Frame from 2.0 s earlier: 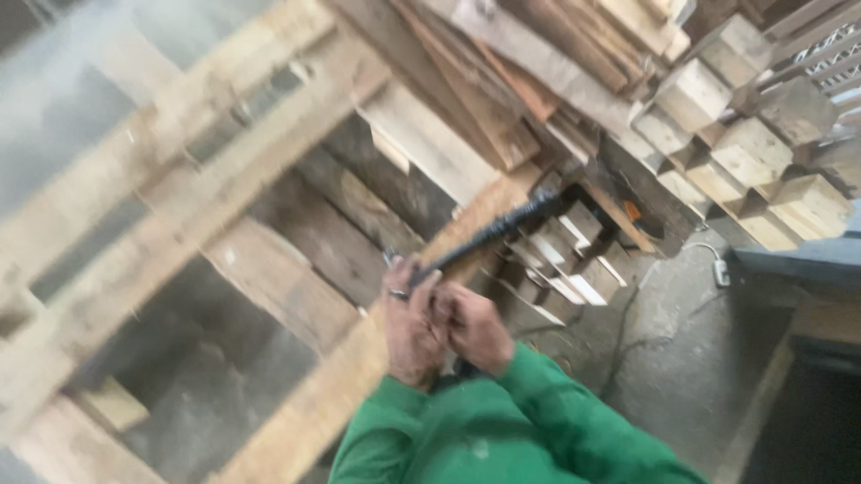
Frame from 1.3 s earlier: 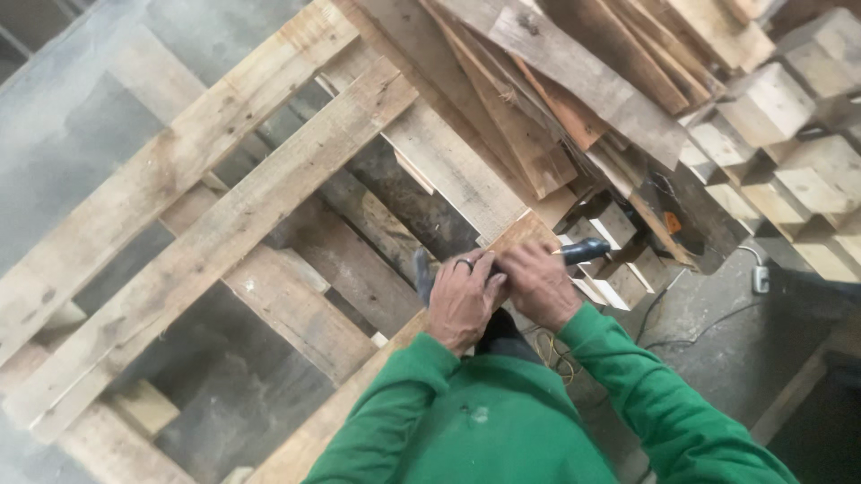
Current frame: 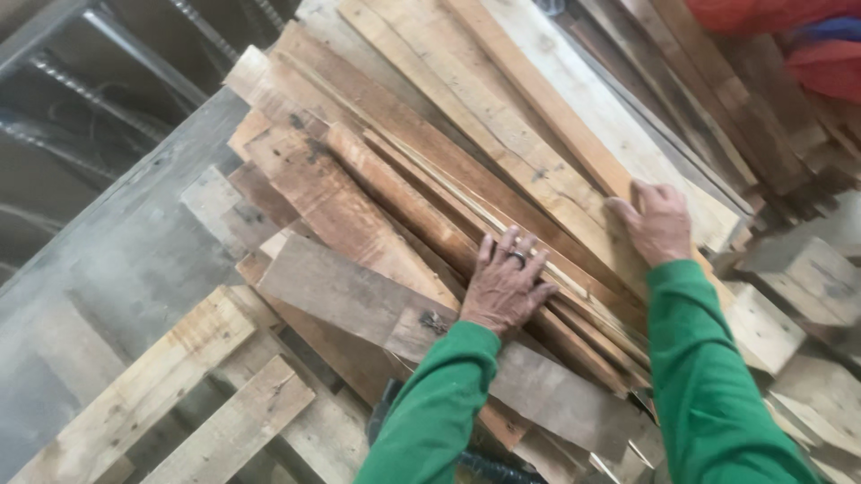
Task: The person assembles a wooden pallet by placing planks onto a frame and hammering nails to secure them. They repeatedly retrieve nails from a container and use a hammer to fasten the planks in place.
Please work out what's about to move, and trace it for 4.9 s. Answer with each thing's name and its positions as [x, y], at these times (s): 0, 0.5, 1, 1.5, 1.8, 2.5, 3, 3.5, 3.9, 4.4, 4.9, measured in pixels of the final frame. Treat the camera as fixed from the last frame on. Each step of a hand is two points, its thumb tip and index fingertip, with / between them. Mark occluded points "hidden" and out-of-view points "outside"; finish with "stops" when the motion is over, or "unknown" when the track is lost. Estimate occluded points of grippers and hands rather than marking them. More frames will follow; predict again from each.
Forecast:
pale cream plank: [605, 114] [605, 114] [591, 111] [583, 135] [575, 129] [601, 104] [465, 295] outside stops
smooth peach-tan plank: [531, 81] [531, 81] [531, 81] [531, 81] [496, 107] [512, 185] outside outside outside outside outside
orange-brown plank: [545, 101] [478, 183] stops
left hand: [556, 288]/[543, 248] [558, 294]/[543, 231] [556, 292]/[539, 237] [554, 291]/[534, 241] [554, 290]/[533, 239] [550, 286]/[526, 232] [341, 404]/[339, 359] outside outside outside [582, 344]/[561, 288]
right hand: [610, 202]/[636, 182] [636, 206]/[673, 173] [636, 188]/[664, 162] [610, 188]/[635, 163] [594, 186]/[615, 183] [651, 166]/[672, 164] [493, 387]/[489, 355] outside outside outside/[414, 460] [647, 292]/[648, 273]

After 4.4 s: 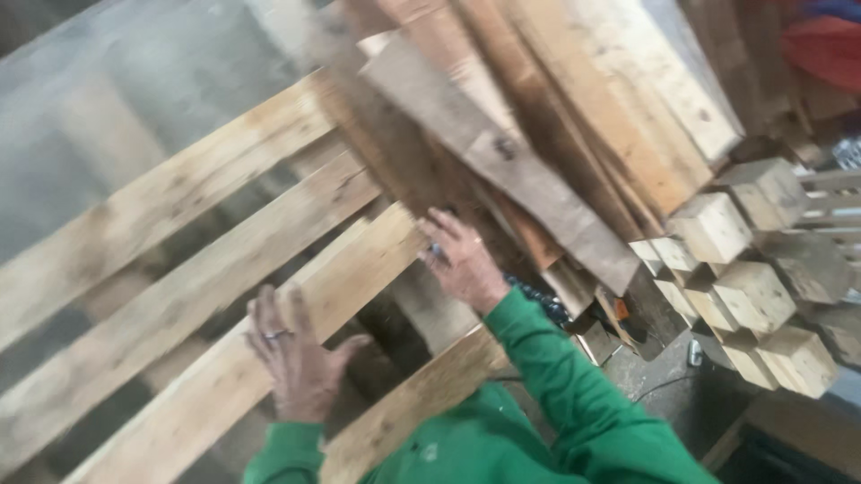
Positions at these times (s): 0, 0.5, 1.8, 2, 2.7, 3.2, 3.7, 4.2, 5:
pale cream plank: [330, 249] [330, 249] [330, 249] [330, 249] [330, 249] [206, 361] [129, 281] [172, 396] [170, 290]
smooth peach-tan plank: [242, 363] [221, 377] [221, 377] [211, 432] [237, 438] [318, 411] stops
cracked rough-sawn plank: [182, 302] [182, 302] [182, 302] [182, 302] [182, 302] [182, 302] [253, 244] [252, 396] [164, 379]
left hand: [372, 333]/[298, 277] [587, 154]/[581, 107] [435, 246]/[412, 210] [349, 357]/[261, 314] [295, 456]/[253, 410] [167, 451]/[103, 397] [84, 373]/[0, 309] [149, 465]/[88, 397] [289, 257]/[250, 196]
right hand: [429, 254]/[427, 222] [644, 125]/[647, 114] unknown

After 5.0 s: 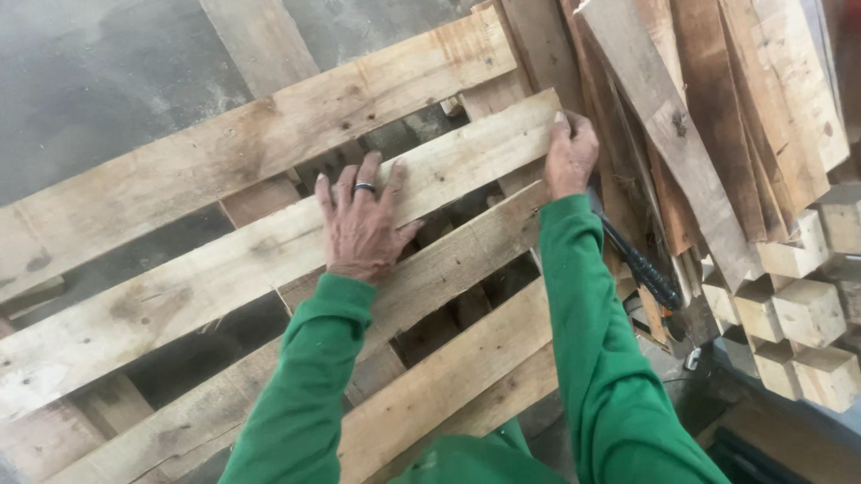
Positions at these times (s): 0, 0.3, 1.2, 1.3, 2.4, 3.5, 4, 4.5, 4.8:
smooth peach-tan plank: [444, 370] [444, 370] [444, 370] [444, 370] [444, 370] [412, 424] [393, 408] [387, 392] [376, 393]
cracked rough-sawn plank: [316, 343] [316, 343] [317, 346] [316, 348] [322, 295] stops
bunch of dark nails: hidden [555, 124] hidden hidden hidden hidden [609, 258] stops
left hand: [422, 228]/[396, 163] [404, 238]/[381, 175] [433, 322]/[416, 263] [432, 315]/[420, 260] [475, 318]/[453, 269] [523, 384]/[485, 333] [524, 364]/[496, 315] stops
right hand: [554, 113]/[566, 101] [540, 113]/[535, 111] [543, 201]/[546, 186] [543, 191]/[544, 180] [595, 226]/[598, 205] [589, 279]/[591, 268] [595, 259]/[593, 246] [595, 259]/[592, 259] [594, 257]/[592, 257]

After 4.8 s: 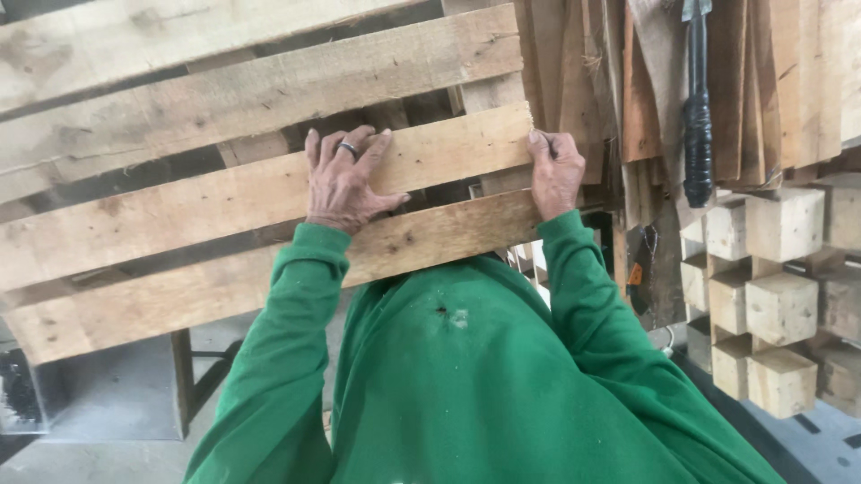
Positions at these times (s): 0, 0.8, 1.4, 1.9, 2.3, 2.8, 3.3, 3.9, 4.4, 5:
pale cream plank: [202, 34] [202, 34] [202, 34] [217, 11] [218, 7] [219, 18] [239, 8] stops
smooth peach-tan plank: [262, 195] [257, 194] [257, 194] [257, 194] [257, 194] [257, 194] [257, 194] [257, 194] [258, 177] [263, 172]
cracked rough-sawn plank: [256, 97] [239, 119] [233, 115] [228, 117] [228, 117] [228, 117] [222, 102] [228, 105] [251, 89] [251, 89]
bunch of dark nails: [550, 147] [528, 88] [529, 72] outside [507, 1] [506, 10] [523, 56] [521, 73] [540, 129] [540, 131]
left hand: [402, 201]/[386, 133] [342, 131]/[321, 63] [283, 73]/[249, 9] [217, 47]/outside [217, 46]/outside [219, 53]/outside [260, 91]/[236, 27] [296, 132]/[282, 71] [351, 185]/[345, 127] [359, 191]/[355, 136]
right hand: [533, 136]/[533, 139] [511, 76]/[519, 76] [511, 51]/[516, 54] outside outside outside [503, 36]/[507, 37] [503, 58]/[509, 64] [525, 111]/[526, 114] [525, 115]/[528, 125]

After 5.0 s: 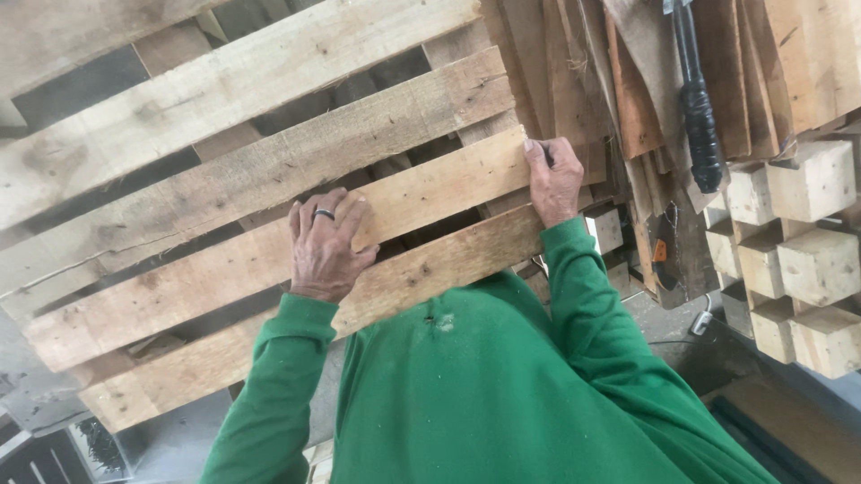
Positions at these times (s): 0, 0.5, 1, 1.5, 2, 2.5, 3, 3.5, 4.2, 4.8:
smooth peach-tan plank: [282, 249] [289, 251] [286, 243] [286, 243] [286, 243] [286, 243] [286, 243] [286, 243] [286, 243] [295, 271]
cracked rough-sawn plank: [256, 177] [256, 177] [262, 184] [255, 181] [240, 171] [258, 187] [259, 177] [243, 166] [241, 170] [260, 183]
bunch of dark nails: [548, 156] [553, 144] [539, 114] [538, 105] [539, 98] [535, 96] [536, 90] [537, 81] [535, 81] [551, 213]
left hand: [375, 253]/[362, 204] [387, 227]/[362, 180] [389, 173]/[385, 122] [375, 172]/[379, 119] [361, 132]/[351, 104] [376, 185]/[358, 122] [384, 175]/[364, 118] [458, 52]/outside [456, 46]/outside [447, 226]/[442, 206]
right hand: [529, 143]/[533, 151] [534, 129]/[538, 126] [520, 100]/[522, 100] [520, 94]/[523, 96] [521, 86]/[520, 86] [519, 89]/[522, 83] [519, 79]/[521, 76] [520, 72]/[522, 69] [517, 72]/[519, 67] [535, 204]/[540, 184]

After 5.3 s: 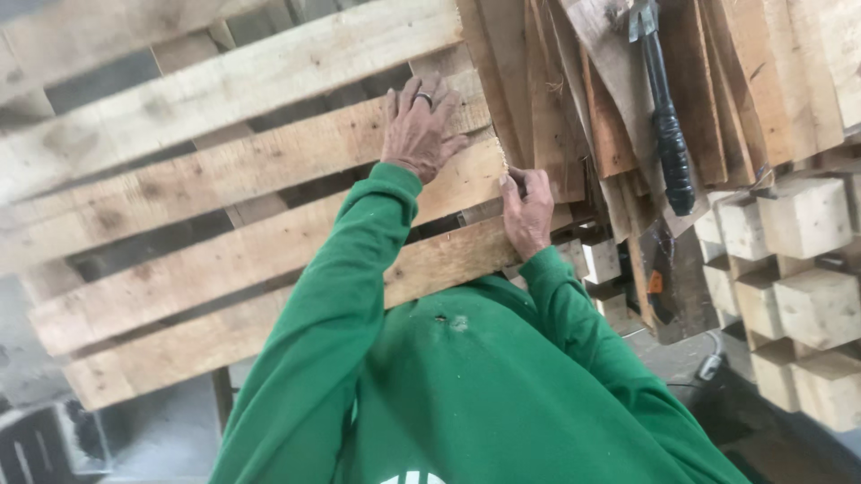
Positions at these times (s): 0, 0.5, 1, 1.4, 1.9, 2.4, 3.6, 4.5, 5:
pale cream plank: [222, 91] [222, 91] [222, 91] [222, 91] [222, 91] [209, 99] [244, 98] stops
cracked rough-sawn plank: [242, 172] [255, 174] [253, 167] [253, 168] [244, 169] [231, 173] [256, 187] [264, 173] [264, 173]
bunch of dark nails: [519, 186] [520, 185] [522, 184] [523, 183] [527, 181] hidden [499, 83] [547, 124] [551, 154]
left hand: [463, 143]/[453, 88] [459, 143]/[446, 81] [463, 137]/[447, 76] [463, 136]/[447, 73] [465, 136]/[449, 69] [416, 72]/[403, 13] [445, 126]/[437, 64] [474, 183]/[455, 137] [493, 204]/[476, 162]
right hand: [506, 177]/[511, 171] [507, 177]/[510, 173] [509, 174]/[512, 170] [509, 176]/[512, 172] [513, 173]/[519, 165] [499, 70]/[501, 65] [478, 76]/[487, 72] [522, 119]/[524, 116] [532, 152]/[534, 142]

